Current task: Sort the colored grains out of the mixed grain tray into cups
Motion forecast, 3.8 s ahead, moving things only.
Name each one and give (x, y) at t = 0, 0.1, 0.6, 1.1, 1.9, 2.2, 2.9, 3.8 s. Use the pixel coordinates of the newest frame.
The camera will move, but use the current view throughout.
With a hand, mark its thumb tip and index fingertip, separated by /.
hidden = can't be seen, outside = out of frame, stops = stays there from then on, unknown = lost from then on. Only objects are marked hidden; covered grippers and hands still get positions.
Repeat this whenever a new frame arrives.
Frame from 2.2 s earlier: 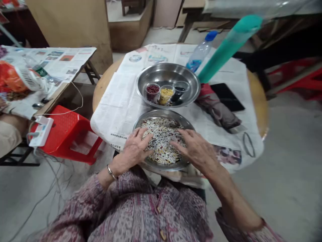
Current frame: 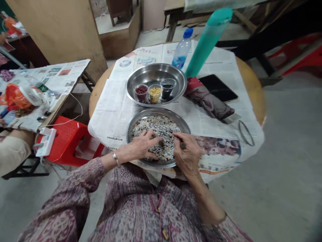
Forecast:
left hand: (156, 154)/(161, 140) (160, 145)/(164, 142) (158, 135)/(157, 119) (166, 145)/(173, 142) (163, 142)/(166, 144) (159, 133)/(155, 120) (166, 135)/(171, 132) (157, 127)/(159, 118)
right hand: (177, 138)/(171, 134) (176, 138)/(171, 135) (178, 137)/(172, 135) (180, 138)/(175, 134) (179, 138)/(174, 135) (179, 138)/(174, 135) (177, 139)/(174, 135) (164, 126)/(161, 123)

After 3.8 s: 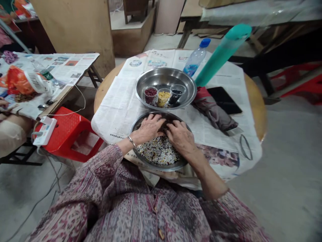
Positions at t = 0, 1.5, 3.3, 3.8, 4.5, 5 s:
left hand: (162, 129)/(165, 121) (144, 132)/(149, 132) (146, 152)/(144, 150) (146, 153)/(145, 151) (145, 146)/(145, 148) (144, 145)/(146, 145)
right hand: (168, 130)/(165, 126) (172, 136)/(166, 134) unknown

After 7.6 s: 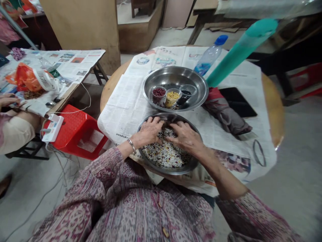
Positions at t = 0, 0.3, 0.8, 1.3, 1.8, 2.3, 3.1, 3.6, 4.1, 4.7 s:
left hand: (160, 140)/(164, 124) (160, 138)/(164, 138) (159, 146)/(163, 149) (161, 136)/(163, 135) (158, 160)/(162, 163) (168, 145)/(172, 130) (166, 151)/(174, 152) (160, 140)/(162, 142) (175, 140)/(179, 138) (172, 142)/(177, 145)
right hand: (167, 135)/(167, 127) (170, 141)/(163, 141) (175, 145)/(168, 145) (167, 137)/(167, 139) (176, 157)/(171, 158) (182, 149)/(179, 149) (189, 151)/(179, 140) (191, 148)/(184, 137) (194, 147)/(189, 137) (190, 147)/(186, 137)

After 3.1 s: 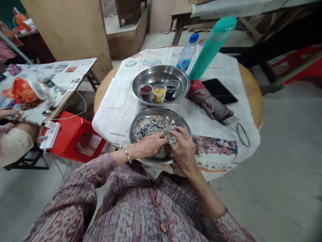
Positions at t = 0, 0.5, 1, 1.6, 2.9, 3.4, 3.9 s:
left hand: (158, 144)/(165, 145) (151, 134)/(153, 136) (165, 133)/(169, 131) (162, 135)/(168, 137) (154, 153)/(158, 141) (160, 130)/(161, 119) (153, 139)/(155, 143)
right hand: (177, 141)/(167, 132) (179, 138)/(171, 128) (180, 135)/(175, 127) (177, 136)/(173, 128) (181, 135)/(177, 127) (180, 135)/(176, 127) (177, 135)/(174, 128)

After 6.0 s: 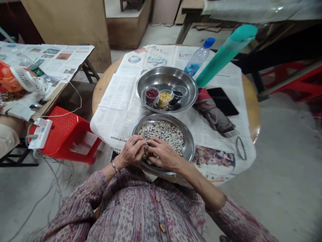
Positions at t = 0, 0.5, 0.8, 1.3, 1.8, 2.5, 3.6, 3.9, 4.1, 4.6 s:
left hand: (143, 147)/(148, 145) (144, 147)/(148, 147) (144, 148)/(148, 147) (144, 147)/(149, 146) (148, 149)/(149, 146) (147, 149)/(149, 146) (150, 152)/(147, 147) stops
right hand: (149, 156)/(144, 152) (163, 147)/(159, 142) (172, 163)/(168, 168) (158, 136)/(158, 127) (164, 149)/(159, 149) (160, 162)/(156, 165) unknown

